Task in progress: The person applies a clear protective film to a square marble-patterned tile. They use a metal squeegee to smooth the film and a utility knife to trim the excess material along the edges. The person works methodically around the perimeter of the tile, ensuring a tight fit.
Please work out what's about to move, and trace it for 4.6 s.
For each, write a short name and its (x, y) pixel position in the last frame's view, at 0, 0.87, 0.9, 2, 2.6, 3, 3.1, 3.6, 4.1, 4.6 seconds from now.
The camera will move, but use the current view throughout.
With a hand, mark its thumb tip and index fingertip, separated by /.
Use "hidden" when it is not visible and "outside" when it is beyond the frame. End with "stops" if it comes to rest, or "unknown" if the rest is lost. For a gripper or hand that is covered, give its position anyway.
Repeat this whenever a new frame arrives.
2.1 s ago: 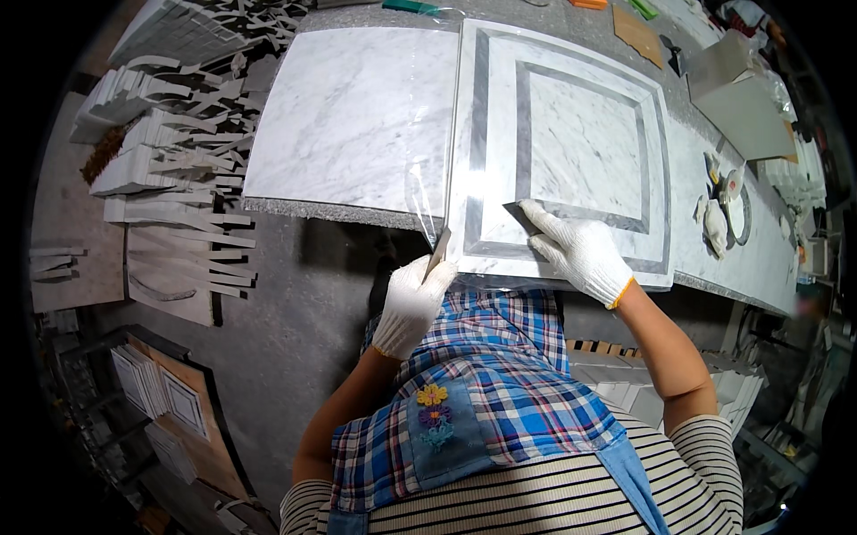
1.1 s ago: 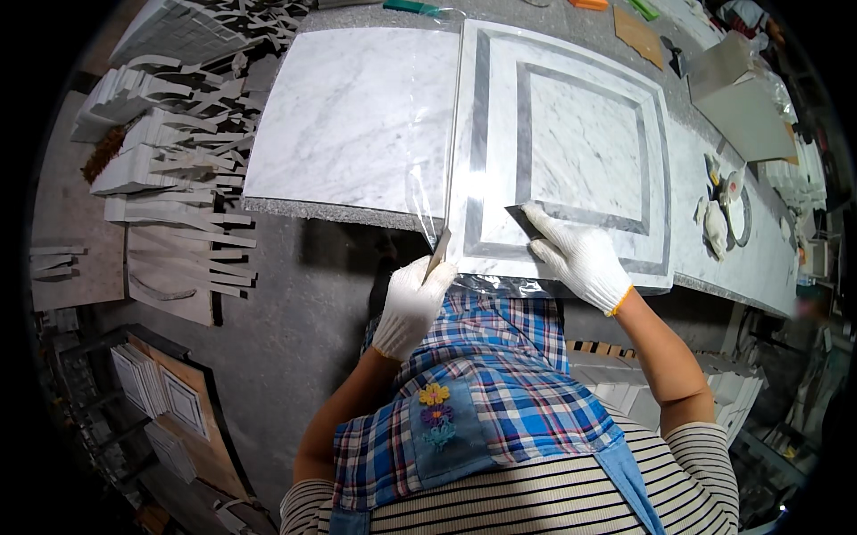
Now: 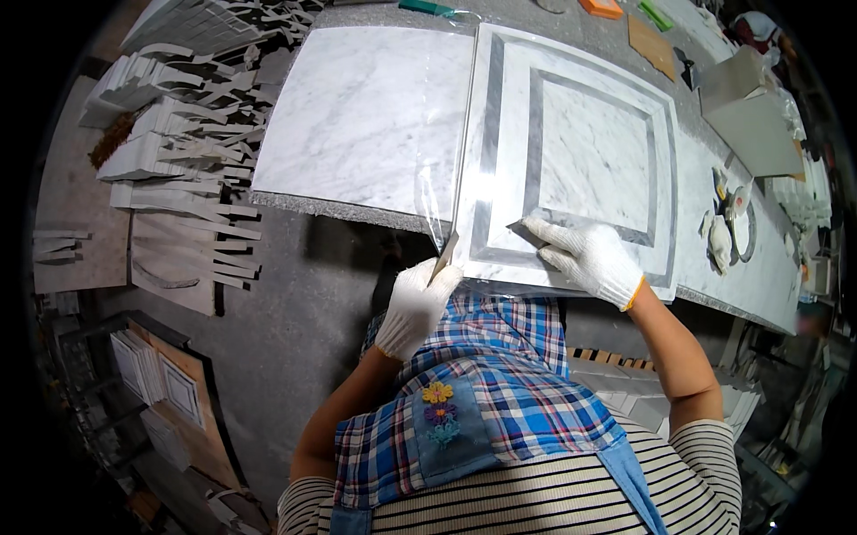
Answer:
long metal utility blade: (528, 235) (522, 238) (523, 239) (516, 238) (512, 241) (512, 238) (512, 240) (505, 241) (503, 245) (512, 235)
left hand: (453, 288)/(455, 278) (451, 289)/(452, 278) (451, 288)/(452, 277) (453, 288)/(454, 280) (457, 270)/(456, 277) (457, 267)/(458, 280) (458, 268)/(458, 279) (459, 264)/(462, 278) (459, 264)/(463, 277) (447, 271)/(444, 273)
right hand: (544, 254)/(528, 221) (542, 258)/(523, 223) (542, 258)/(523, 223) (535, 255)/(513, 219) (532, 257)/(509, 225) (534, 255)/(509, 224) (533, 256)/(508, 226) (526, 255)/(500, 227) (522, 259)/(498, 234) (523, 268)/(522, 222)

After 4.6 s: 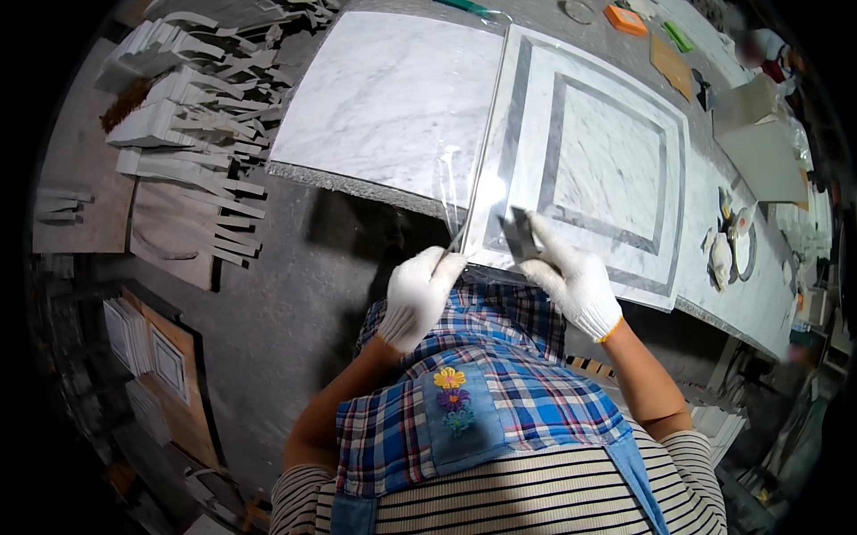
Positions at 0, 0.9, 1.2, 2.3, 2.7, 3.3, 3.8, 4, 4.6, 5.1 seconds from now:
long metal utility blade: (453, 246) (468, 293) (456, 262) (448, 236) (470, 215) (426, 199) (462, 243) stops
long metal utility blade: (524, 229) (481, 273) (493, 258) (506, 258) (509, 248) (525, 247) (521, 248) (521, 248) (522, 250) (515, 245)
left hand: (458, 258)/(453, 261) (457, 318)/(454, 332) (455, 290)/(456, 325) (466, 254)/(466, 255) (481, 234)/(474, 235) (443, 215)/(442, 232) (474, 259)/(470, 264) (476, 259)/(467, 273) (476, 260)/(471, 262) (478, 259)/(471, 262)
right hand: (532, 261)/(534, 217) (489, 297)/(485, 299) (495, 289)/(491, 290) (530, 266)/(532, 261) (507, 264)/(508, 246) (539, 267)/(536, 238) (536, 266)/(526, 233) (535, 265)/(522, 232) (539, 269)/(525, 237) (531, 265)/(520, 232)

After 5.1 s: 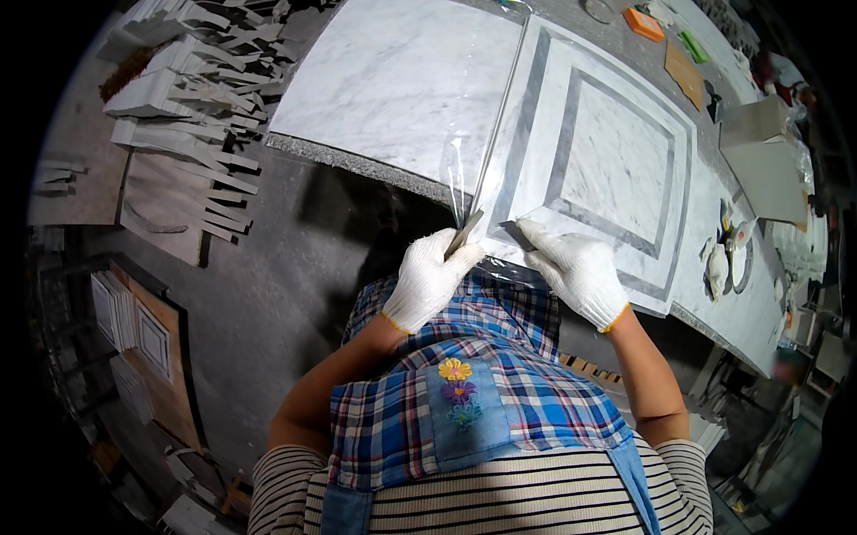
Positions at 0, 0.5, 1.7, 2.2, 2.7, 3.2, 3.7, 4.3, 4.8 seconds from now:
long metal utility blade: (465, 233) (465, 230) (466, 232) (466, 230) (466, 231) (464, 231) (465, 252) (460, 222) (440, 178)
long metal utility blade: (518, 237) (516, 238) (512, 231) (512, 232) (517, 226) (521, 201) (508, 269) (565, 275) (648, 293)
left hand: (479, 248)/(470, 251) (480, 246)/(468, 256) (481, 248)/(468, 250) (480, 248)/(467, 248) (482, 245)/(464, 254) (480, 248)/(464, 252) (475, 273)/(472, 285) (472, 237)/(469, 254) (455, 196)/(453, 214)
right hand: (532, 259)/(524, 224) (533, 259)/(520, 223) (532, 254)/(518, 221) (536, 247)/(515, 221) (549, 224)/(511, 215) (546, 220)/(526, 193) (518, 297)/(520, 265) (570, 307)/(566, 300) (638, 315)/(648, 300)

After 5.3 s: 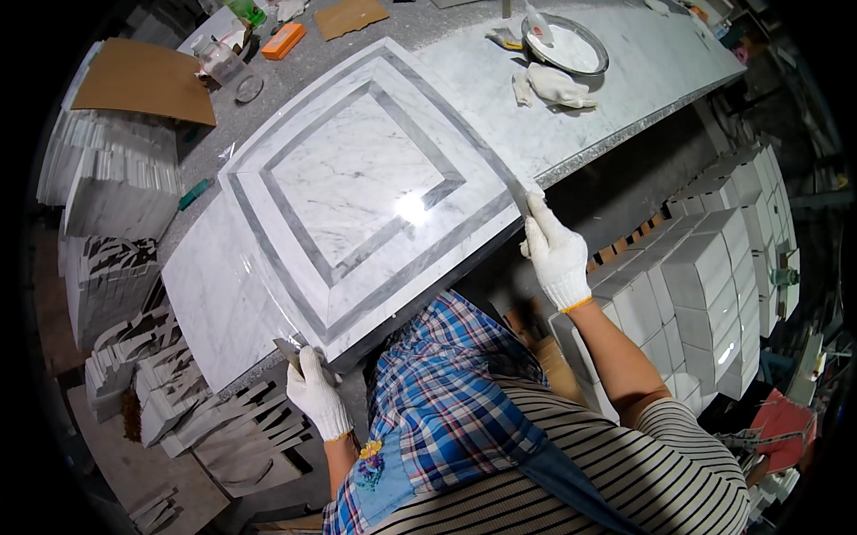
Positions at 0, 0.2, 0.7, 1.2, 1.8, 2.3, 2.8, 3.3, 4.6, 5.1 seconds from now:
long metal utility blade: (289, 353) (290, 353) (296, 355) (302, 356) (302, 358) (369, 341) (294, 345) (252, 344) (241, 148) (232, 170)
long metal utility blade: (521, 201) (505, 210) (454, 247) (394, 298) (357, 327) (351, 331) (401, 278) (456, 226) (498, 234) (490, 185)
left hand: (301, 346)/(314, 350) (303, 345)/(315, 351) (310, 347)/(321, 354) (313, 349)/(328, 355) (316, 353)/(332, 361) (364, 356)/(389, 376) (304, 354)/(326, 358) (267, 337)/(279, 336) (244, 150)/(238, 149) (232, 181)/(223, 180)
right hand: (529, 222)/(528, 196) (515, 234)/(514, 206) (472, 271)/(464, 241) (419, 312)/(403, 286) (385, 337)/(364, 311) (386, 340)/(375, 334) (433, 289)/(432, 284) (483, 235)/(485, 219) (507, 253)/(507, 242) (505, 206)/(514, 181)

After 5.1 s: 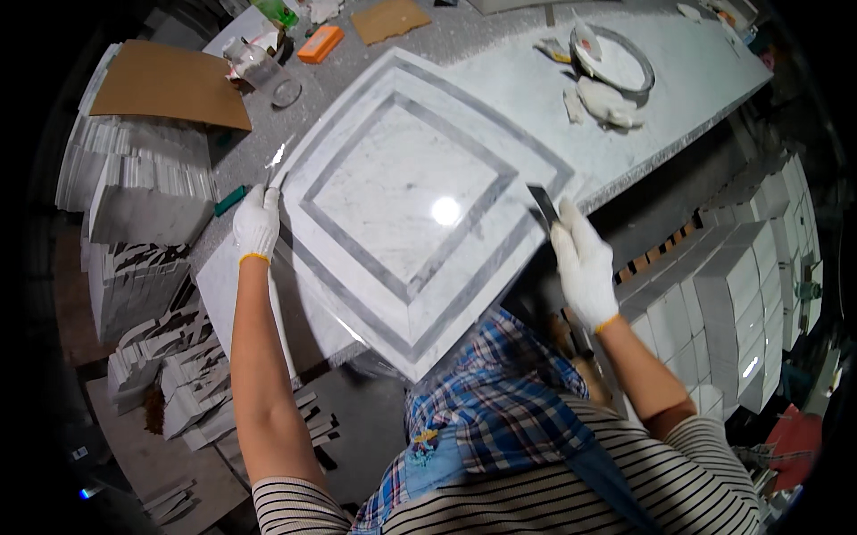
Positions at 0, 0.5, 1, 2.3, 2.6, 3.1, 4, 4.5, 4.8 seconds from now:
square marble tile with grey inlaid borders: (406, 193) (389, 185) stops
long metal utility blade: (270, 177) (261, 220) (308, 295) (431, 265) stops
long metal utility blade: (544, 205) (506, 119) (444, 73) (537, 229) (535, 230) (531, 231) (535, 233) (530, 232) (555, 194)
left hand: (271, 188)/(261, 187) (269, 241)/(261, 246) (302, 302)/(295, 313) (417, 270)/(414, 256) (417, 271)/(415, 257) (418, 269)/(414, 257) (422, 272)/(416, 258) (423, 271)/(414, 259) (428, 268)/(415, 258)
right hand: (559, 227)/(566, 201) (527, 135)/(527, 135) (463, 87)/(464, 87) (562, 245)/(545, 215) (563, 247)/(543, 217) (560, 247)/(542, 224) (563, 247)/(543, 221) (556, 244)/(538, 220) (569, 219)/(563, 183)

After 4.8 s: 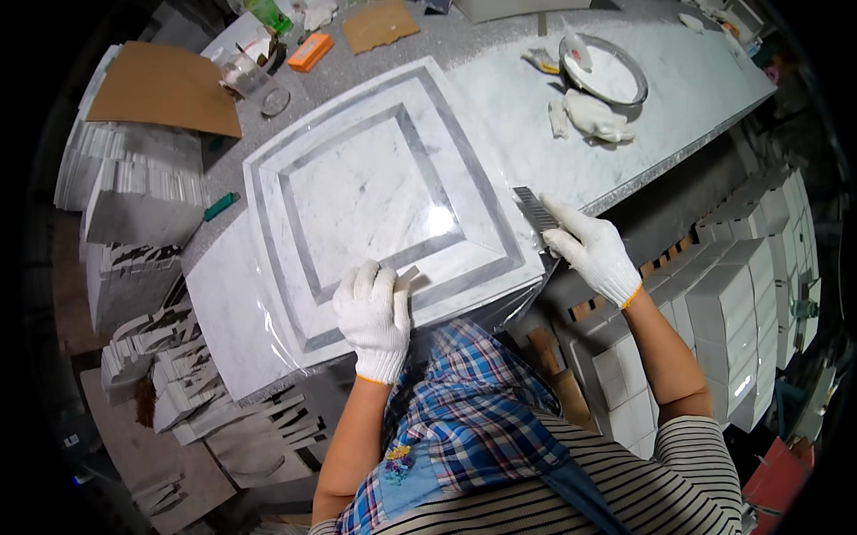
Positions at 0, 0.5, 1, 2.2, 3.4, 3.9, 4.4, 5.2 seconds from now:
long metal utility blade: (406, 278) (351, 244) (324, 242) stops
long metal utility blade: (536, 211) (505, 180) (470, 141) (471, 157) stops
clear plastic bottle with white cap: (254, 84) (254, 84) (254, 84) (248, 114) (420, 326) (433, 319) stops
crumpled white glove rag: (596, 116) (596, 116) (596, 116) (596, 116) (502, 291) (517, 298) (508, 300) (502, 323)
left hand: (403, 284)/(389, 273) (357, 254)/(344, 267) (324, 221)/(291, 210) (269, 116)/(241, 110) (432, 369)/(390, 319) (447, 365)/(405, 315) (438, 370)/(402, 323) (402, 341)/(392, 319)
right hand: (548, 238)/(545, 200) (529, 197)/(528, 192) (493, 147)/(497, 150) (505, 151)/(503, 142) (523, 257)/(501, 250) (523, 271)/(511, 234) (511, 287)/(501, 254) (488, 307)/(485, 282)

